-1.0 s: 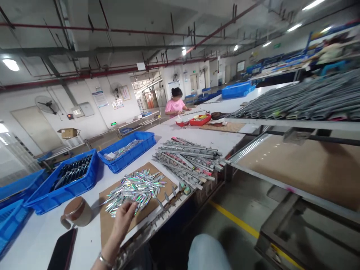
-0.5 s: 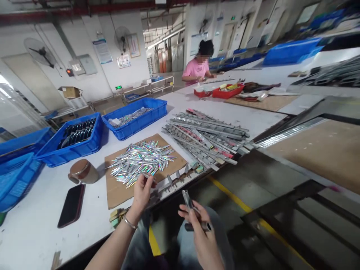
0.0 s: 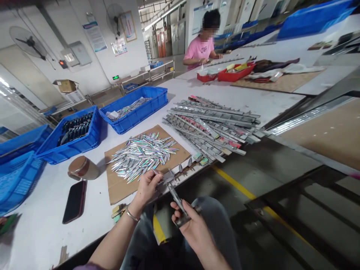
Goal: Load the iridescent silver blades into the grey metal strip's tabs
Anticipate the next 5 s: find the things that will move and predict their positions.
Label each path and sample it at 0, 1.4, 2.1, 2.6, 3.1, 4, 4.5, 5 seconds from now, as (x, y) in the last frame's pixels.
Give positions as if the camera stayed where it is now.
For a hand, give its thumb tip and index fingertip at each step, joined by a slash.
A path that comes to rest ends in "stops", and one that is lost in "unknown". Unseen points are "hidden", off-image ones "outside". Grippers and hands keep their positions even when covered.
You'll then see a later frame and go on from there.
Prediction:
metal hand tool: (178, 202) (176, 196) (172, 197) (174, 193) (177, 199) (186, 224) (185, 224) (171, 208)
iridescent silver blade: (157, 174) (165, 175) (161, 178) (165, 178) (167, 178) (138, 146) hidden hidden
iridescent silver blade: hidden hidden hidden hidden hidden hidden (134, 146) (148, 180)
left hand: (163, 174)/(162, 179) (166, 178)/(166, 184) (163, 176)/(163, 181) (167, 180)/(167, 181) (171, 182)/(172, 176) (135, 149)/(141, 148) (136, 152)/(138, 152) (154, 181)/(154, 184)
right hand: (180, 200)/(179, 201) (177, 202)/(174, 192) (177, 191)/(170, 197) (181, 202)/(172, 191) (180, 195)/(177, 197) (189, 222)/(187, 222) (186, 224)/(185, 218) (174, 205)/(170, 206)

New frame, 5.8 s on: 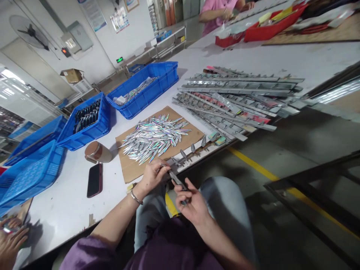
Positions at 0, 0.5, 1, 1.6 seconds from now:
left hand: (169, 167)/(170, 169) (170, 167)/(170, 169) (171, 168)/(171, 168) (162, 173)/(170, 164)
right hand: (180, 181)/(171, 187) (181, 181)/(177, 182) (184, 188)/(173, 179) (184, 179)/(181, 183)

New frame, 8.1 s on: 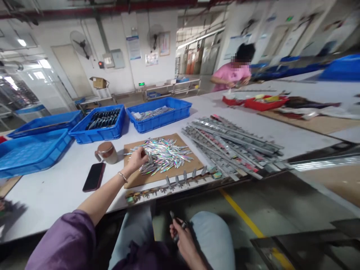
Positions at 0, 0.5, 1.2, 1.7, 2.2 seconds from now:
metal hand tool: (175, 224) (174, 213) (165, 205) (171, 212) (167, 208)
iridescent silver blade: (146, 154) (143, 165) (151, 175) (157, 179) (162, 184)
left hand: (146, 156)/(146, 155) (141, 170)/(143, 170) (154, 179)/(153, 181) (161, 184)/(160, 187) (164, 187)/(163, 190)
right hand: (173, 219)/(173, 221) (173, 214)/(173, 211) (164, 211)/(165, 201) (168, 215)/(169, 209) (170, 205)/(165, 205)

